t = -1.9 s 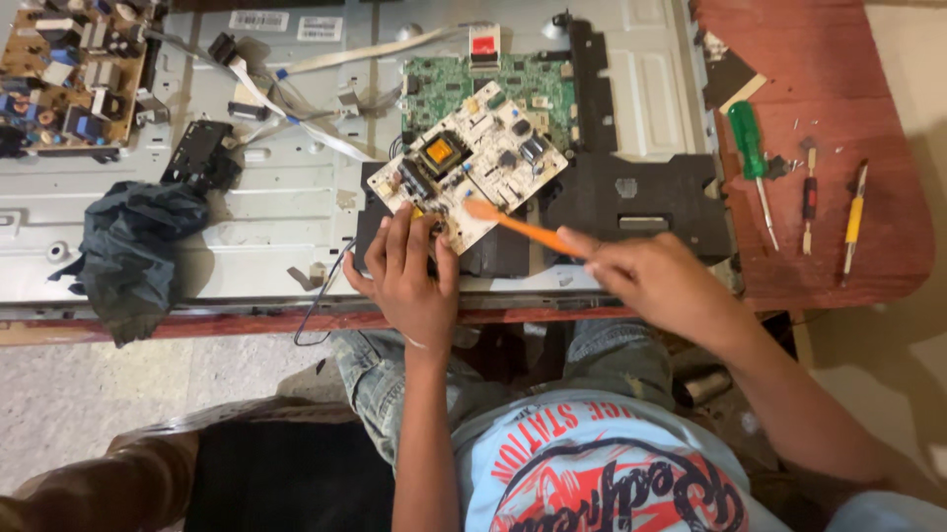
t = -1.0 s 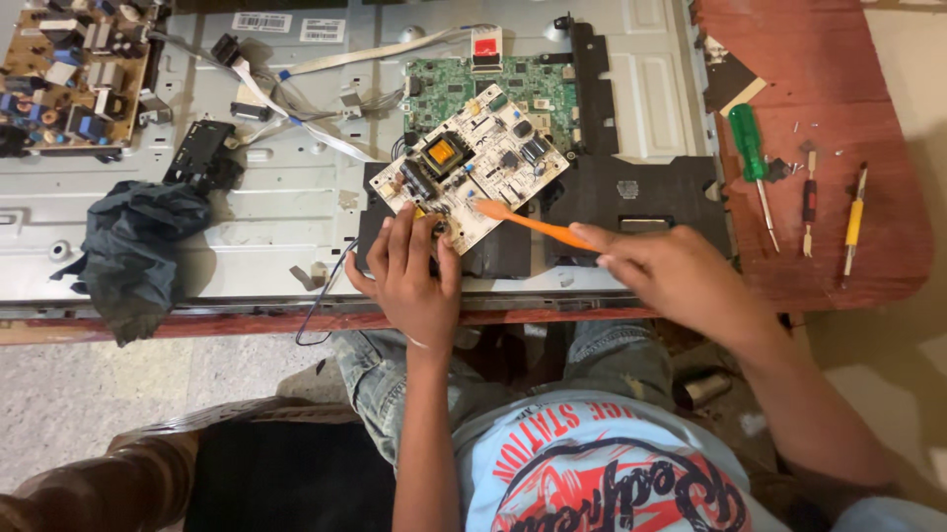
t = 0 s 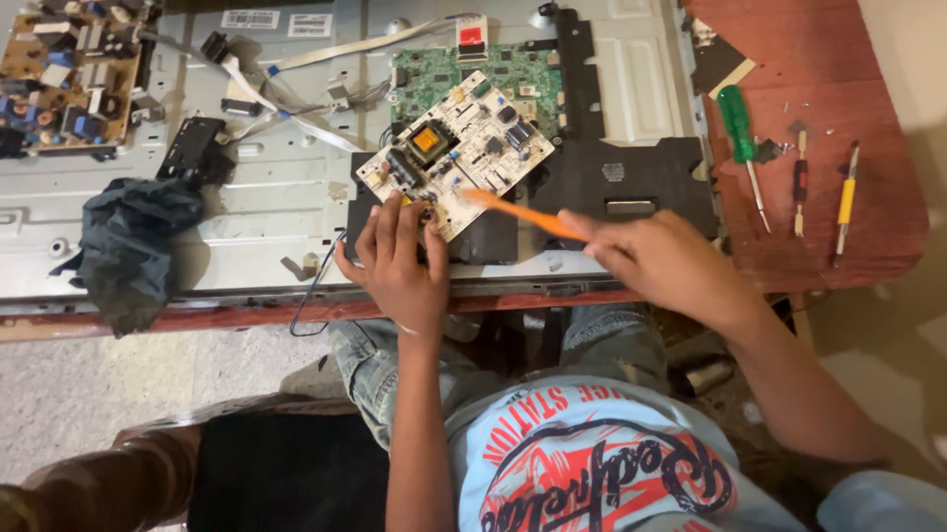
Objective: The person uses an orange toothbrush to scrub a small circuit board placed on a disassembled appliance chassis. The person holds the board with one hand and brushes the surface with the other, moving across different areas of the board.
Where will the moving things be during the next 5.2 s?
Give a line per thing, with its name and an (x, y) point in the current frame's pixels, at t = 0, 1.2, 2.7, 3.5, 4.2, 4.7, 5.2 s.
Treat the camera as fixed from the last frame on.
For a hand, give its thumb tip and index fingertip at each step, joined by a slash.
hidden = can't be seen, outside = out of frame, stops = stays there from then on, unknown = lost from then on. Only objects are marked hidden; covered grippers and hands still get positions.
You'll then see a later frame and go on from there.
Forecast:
orange toothbrush: (539, 217) (526, 216) (522, 223) (523, 241) (510, 245) (512, 252) (512, 265)
right hand: (592, 254)/(566, 217) (582, 252)/(558, 213) (571, 276)/(548, 217) (552, 292)/(547, 310) (544, 281)/(557, 325) (556, 281)/(571, 326) (554, 288)/(570, 331)

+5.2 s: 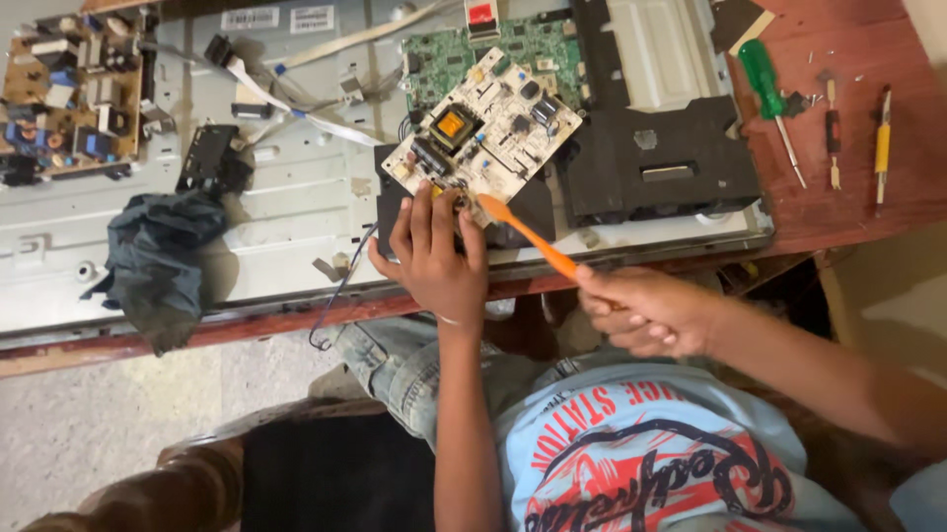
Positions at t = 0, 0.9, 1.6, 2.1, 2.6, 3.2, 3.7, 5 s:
orange toothbrush: (543, 245) (567, 216) (553, 237) (552, 218) (539, 229) (547, 223) stops
right hand: (589, 264)/(611, 307) (604, 246)/(621, 292) (591, 255)/(617, 299) (585, 241)/(614, 288) (584, 249)/(610, 295) (583, 253)/(606, 299) (600, 243)/(627, 291) (582, 253)/(602, 297)

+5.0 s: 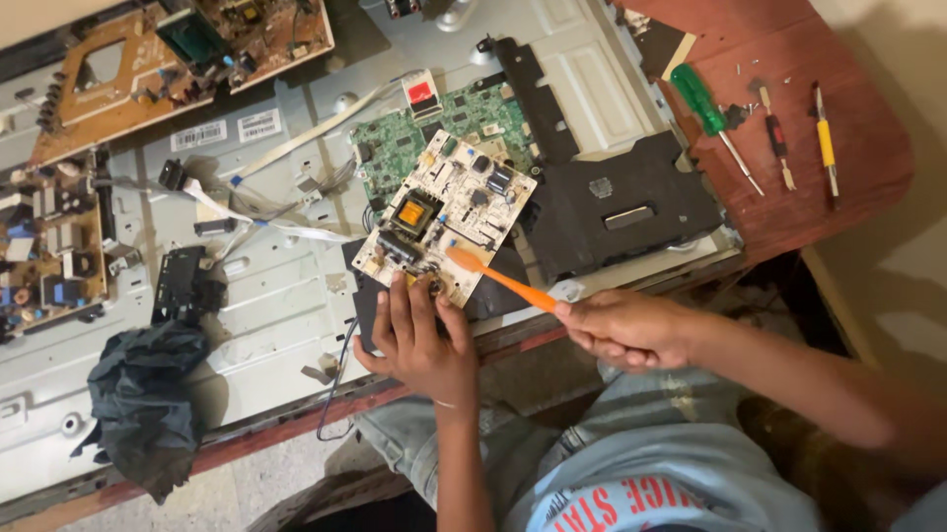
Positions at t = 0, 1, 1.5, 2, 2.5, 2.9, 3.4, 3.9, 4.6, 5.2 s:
orange toothbrush: (519, 288) (510, 299) (525, 294) (533, 285) (514, 321) (514, 317) (523, 317) (536, 307) (540, 297) (532, 289)
right hand: (559, 312)/(588, 352) (552, 317)/(587, 355) (566, 317)/(597, 354) (577, 307)/(602, 344) (558, 336)/(577, 374) (562, 346)/(582, 383) (569, 335)/(598, 363) (596, 334)/(567, 295) (593, 334)/(584, 313) (586, 309)/(597, 340)

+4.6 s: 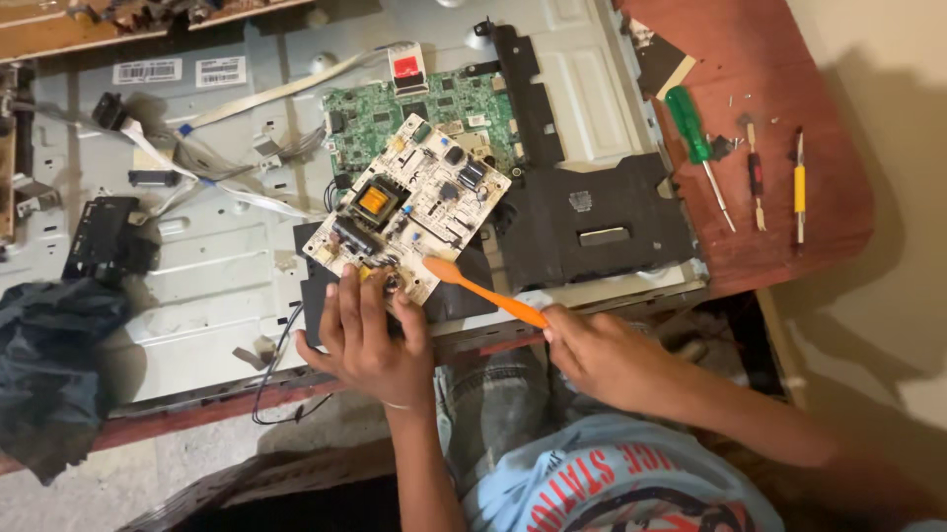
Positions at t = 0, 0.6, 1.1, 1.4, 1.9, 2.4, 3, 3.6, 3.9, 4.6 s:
left hand: (392, 292)/(379, 275) (385, 293)/(371, 274) (401, 296)/(379, 279) (400, 302)/(379, 284) (398, 309)/(376, 290) (394, 316)/(376, 293) (393, 315)/(373, 293) (396, 312)/(379, 291) stops
right hand: (549, 342)/(542, 320) (545, 316)/(552, 349) (529, 319)/(536, 351) (533, 326)/(536, 350) (529, 320)/(541, 347) (536, 334)/(540, 360) (539, 330)/(531, 356) (547, 332)/(542, 355) (543, 333)/(546, 363) (539, 328)/(549, 356)

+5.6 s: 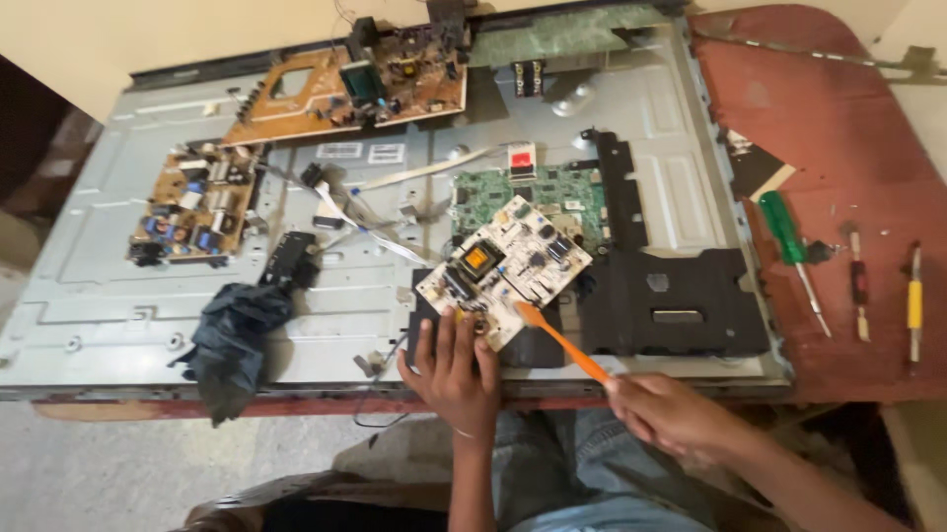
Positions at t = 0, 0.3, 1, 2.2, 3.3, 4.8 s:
right hand: (613, 389)/(623, 423) (624, 389)/(636, 423) (601, 394)/(615, 428) (597, 387)/(607, 420) (599, 391)/(615, 422) (591, 384)/(609, 404)

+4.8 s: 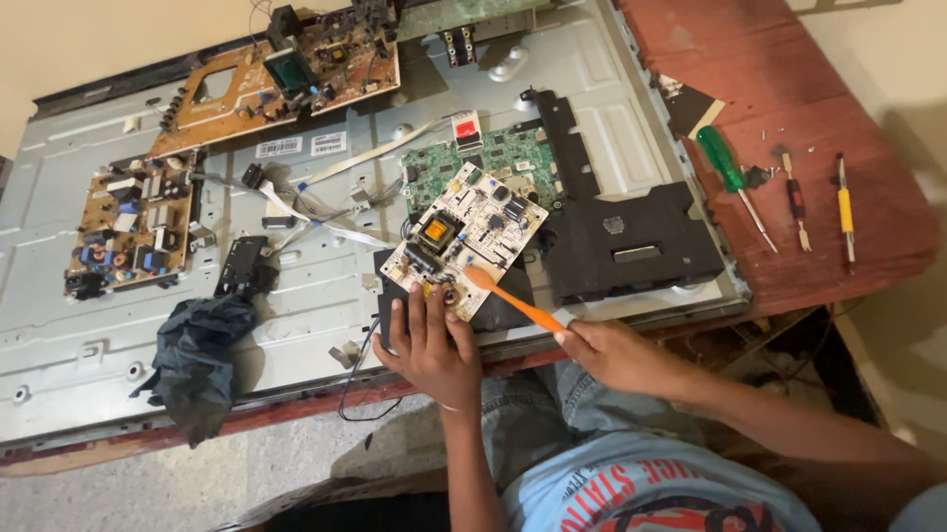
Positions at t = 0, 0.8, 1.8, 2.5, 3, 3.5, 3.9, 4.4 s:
orange toothbrush: (528, 309) (539, 307) (530, 321) (533, 329) (551, 325) (540, 308) (547, 300) (541, 300)
right hand: (564, 336)/(583, 352) (573, 335)/(591, 350) (560, 342)/(576, 355) (565, 347)/(576, 351) (582, 355)/(603, 367) (580, 339)/(600, 350) (584, 331)/(606, 344) (577, 332)/(592, 344)

